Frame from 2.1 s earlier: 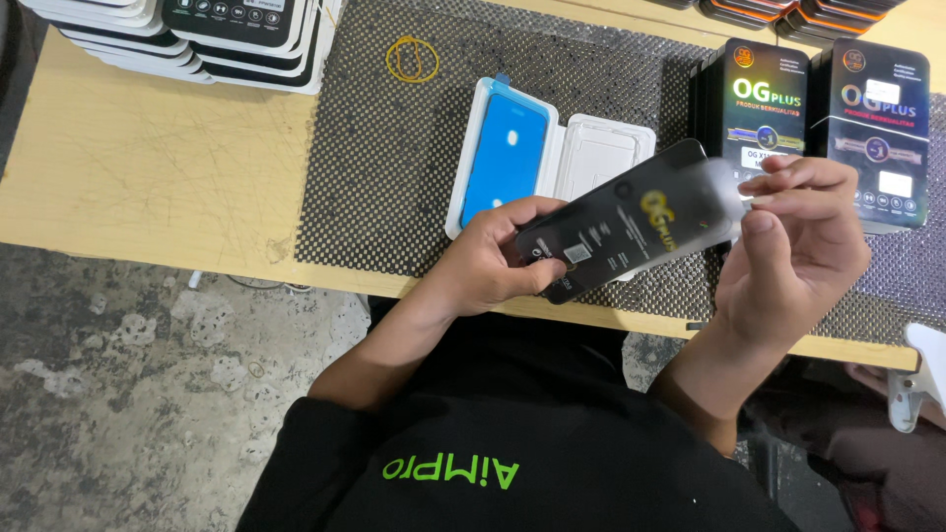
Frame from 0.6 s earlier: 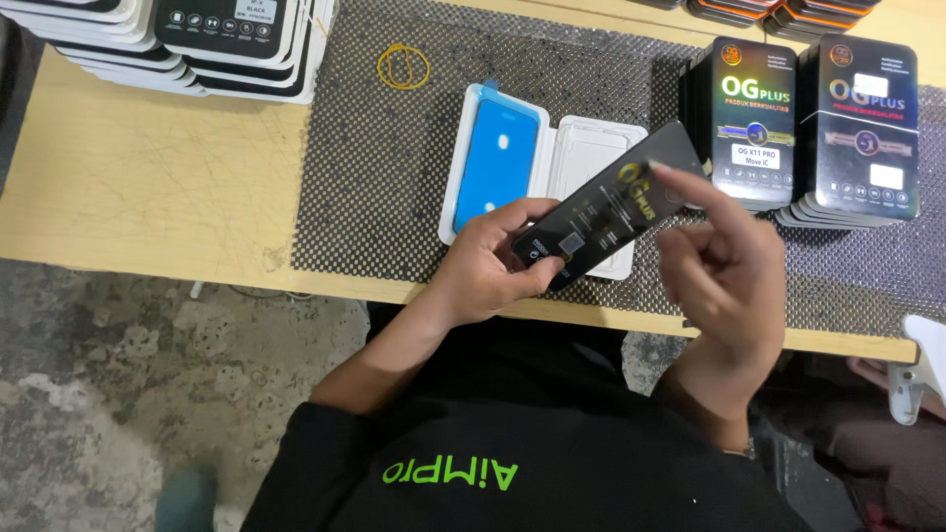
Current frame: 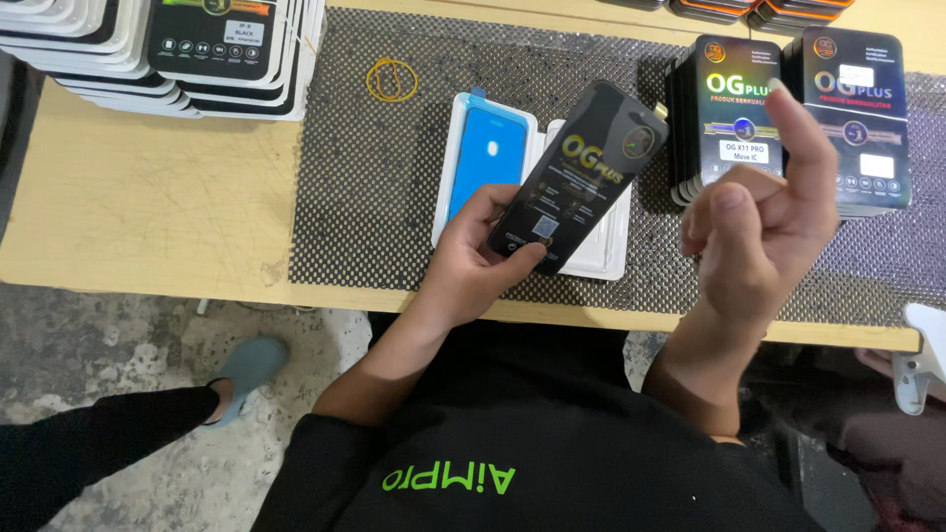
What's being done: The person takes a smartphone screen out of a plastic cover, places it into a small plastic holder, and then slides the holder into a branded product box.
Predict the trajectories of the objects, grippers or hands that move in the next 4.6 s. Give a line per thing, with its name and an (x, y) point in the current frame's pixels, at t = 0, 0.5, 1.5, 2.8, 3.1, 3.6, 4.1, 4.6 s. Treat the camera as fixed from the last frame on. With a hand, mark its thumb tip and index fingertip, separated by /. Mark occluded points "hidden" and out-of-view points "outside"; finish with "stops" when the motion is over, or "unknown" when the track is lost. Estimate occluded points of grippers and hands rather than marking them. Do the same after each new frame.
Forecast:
black smartphone screen with OG Plus film: (578, 177) (606, 181) (621, 205) (618, 206) (619, 205) (607, 191) (610, 193) (597, 184)
left hand: (541, 246)/(535, 199) (567, 258)/(554, 209) (588, 277)/(581, 228) (588, 276)/(583, 227) (590, 273)/(582, 226) (580, 264)/(567, 218) (582, 267)/(568, 219) (579, 258)/(562, 211)
right hand: (735, 178)/(771, 100) (610, 200)/(634, 127) (662, 160)/(635, 162) (689, 157)/(653, 99) (712, 150)/(655, 88) (632, 182)/(622, 138) (678, 167)/(629, 148) (590, 204)/(600, 156)

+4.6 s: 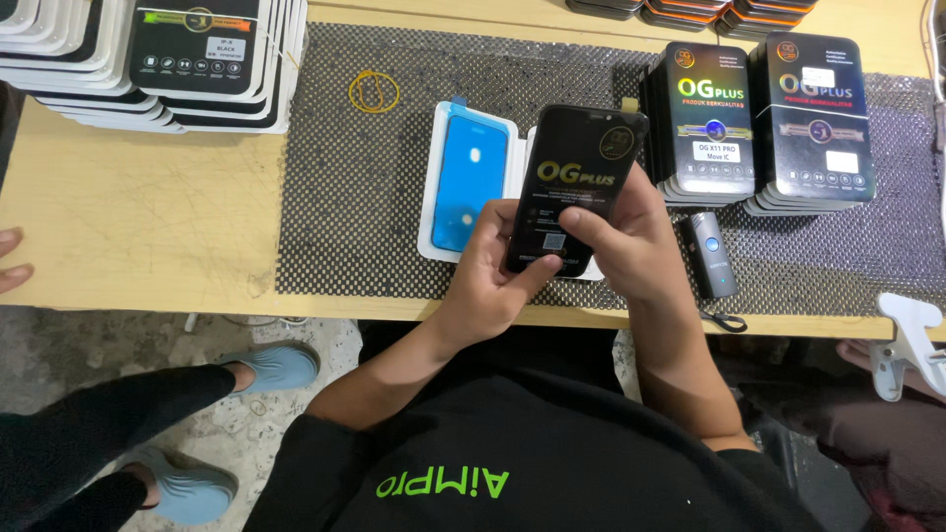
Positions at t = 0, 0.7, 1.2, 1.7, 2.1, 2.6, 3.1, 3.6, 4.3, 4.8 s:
black smartphone screen with OG Plus film: (573, 191) (580, 192) (583, 192) (578, 186) (593, 200) (588, 190) (596, 132) (589, 103) (611, 116) (553, 109)
left hand: (558, 263)/(540, 217) (558, 261)/(545, 218) (563, 266)/(547, 219) (560, 260)/(540, 213) (568, 270)/(554, 223) (568, 267)/(549, 218) (551, 218)/(540, 165) (550, 191)/(537, 138) (580, 204)/(513, 111) (562, 187)/(558, 112)
right hand: (568, 210)/(575, 164) (587, 209)/(585, 161) (607, 180)/(593, 154) (661, 159)/(603, 124) (649, 161)/(634, 116) (681, 155)/(639, 102) (587, 214)/(581, 168) (566, 207)/(633, 131) (608, 207)/(613, 171) (522, 219)/(550, 177)

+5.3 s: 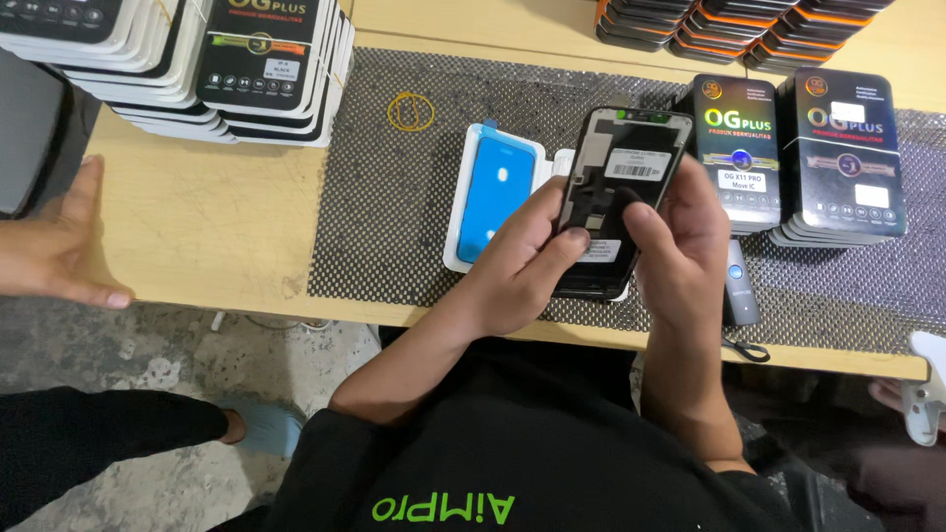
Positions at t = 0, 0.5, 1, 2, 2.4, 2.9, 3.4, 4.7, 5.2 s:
black smartphone screen with OG Plus film: (618, 199) (605, 210) (617, 214) (646, 204) (643, 199) (640, 188) (644, 187) (644, 189) (636, 187)
left hand: (580, 218)/(619, 183) (578, 203)/(590, 225) (581, 202)/(577, 243) (607, 196)/(605, 235) (597, 197)/(569, 236) (596, 185)/(587, 221) (594, 192)/(616, 194) (590, 182)/(589, 122) (589, 186)/(575, 117)
right hand: (635, 206)/(647, 148) (610, 209)/(618, 172) (617, 218)/(631, 178) (632, 207)/(660, 163) (643, 203)/(655, 170) (658, 208)/(665, 158) (664, 207)/(675, 158) (673, 207)/(679, 148) (663, 203)/(673, 146)

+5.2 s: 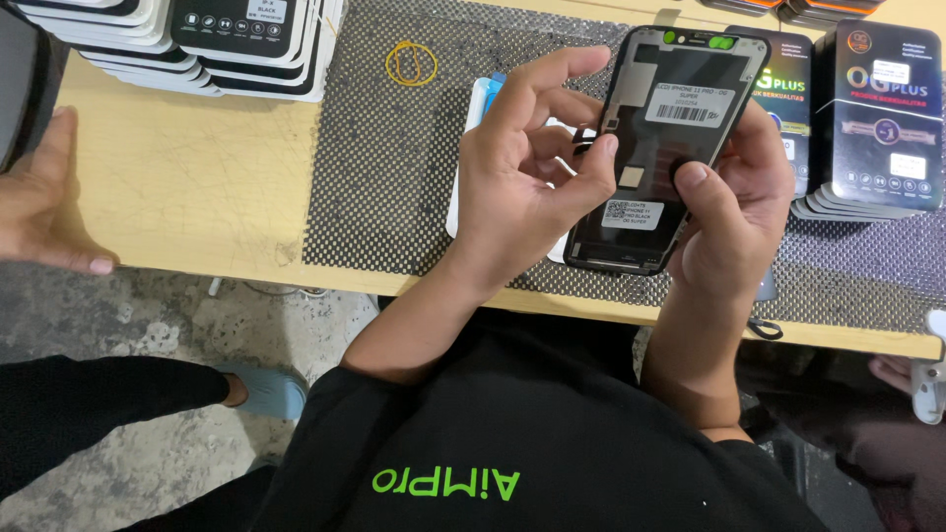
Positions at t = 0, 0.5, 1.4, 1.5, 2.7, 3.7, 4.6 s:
black smartphone screen with OG Plus film: (662, 149) (676, 148) (655, 166) (657, 161) (648, 130) (642, 113) (617, 126)
left hand: (610, 147)/(600, 65) (628, 187)/(604, 44) (614, 209)/(616, 94) (618, 206)/(613, 116) (576, 192)/(587, 102) (576, 222)/(590, 84) (580, 234)/(563, 106)
right hand: (690, 168)/(705, 103) (695, 168)/(729, 93) (718, 177)/(758, 93) (726, 179)/(762, 96) (694, 182)/(684, 104) (639, 230)/(649, 127) (619, 242)/(666, 147)

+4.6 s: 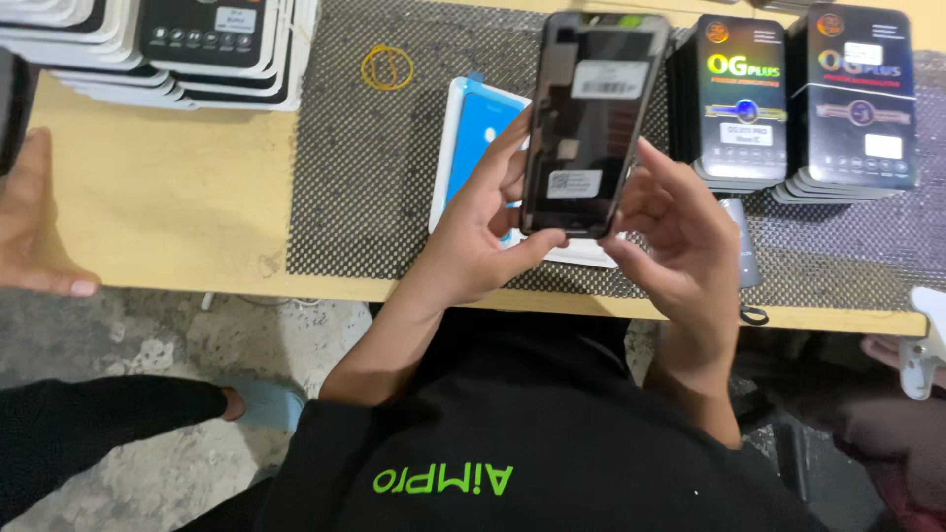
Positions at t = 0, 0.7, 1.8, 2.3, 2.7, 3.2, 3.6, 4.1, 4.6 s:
black smartphone screen with OG Plus film: (591, 126) (573, 143) (577, 145) (578, 147) (574, 146) (548, 138) (539, 138) (524, 129) (536, 121)
small black handheld barcode scanner: (742, 244) (731, 249) (790, 291) (791, 291) (812, 267) (732, 257) (716, 252) (712, 252) (722, 241)
left hand: (561, 235)/(537, 108) (552, 243)/(521, 127) (552, 245)/(526, 136) (550, 246)/(529, 133) (549, 246)/(525, 132) (546, 236)/(507, 121) (538, 223)/(503, 113) (517, 205)/(486, 105) (547, 208)/(505, 111)
right hand: (600, 241)/(641, 143) (725, 262)/(742, 224) (724, 291)/(837, 303) (731, 276)/(840, 306) (767, 268)/(873, 270) (721, 260)/(725, 243) (691, 289)/(708, 239) (693, 293)/(711, 240) (570, 248)/(574, 187)

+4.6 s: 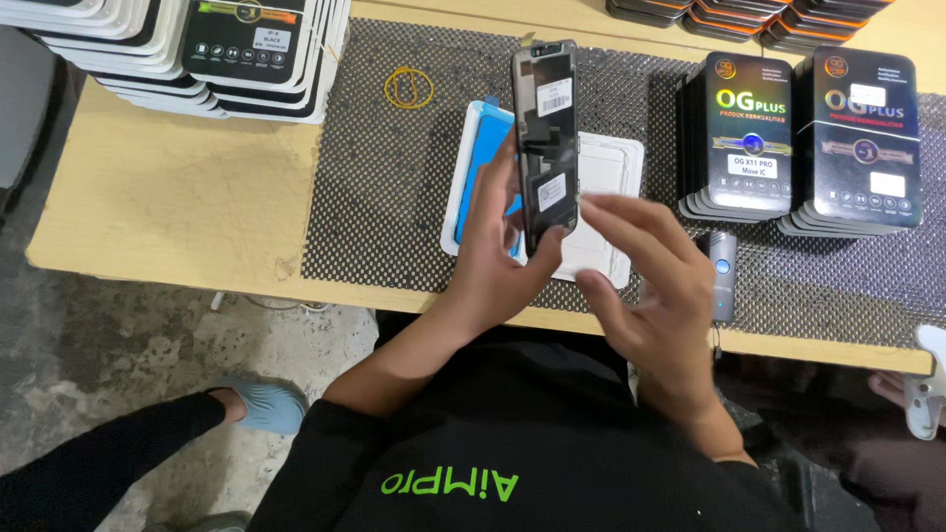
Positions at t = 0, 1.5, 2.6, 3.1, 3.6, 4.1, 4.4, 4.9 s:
black smartphone screen with OG Plus film: (548, 145) (589, 185) (602, 197) stops
left hand: (556, 227)/(519, 134) (556, 221)/(560, 155) (581, 223)/(586, 183) (573, 226)/(582, 184) (569, 227)/(572, 197) (572, 226)/(577, 187) (570, 229)/(571, 186) (591, 261)/(583, 219)
right hand: (576, 267)/(582, 209) (649, 238)/(649, 210) (640, 252)/(638, 217) (628, 258)/(620, 219) (622, 263)/(611, 225) stops

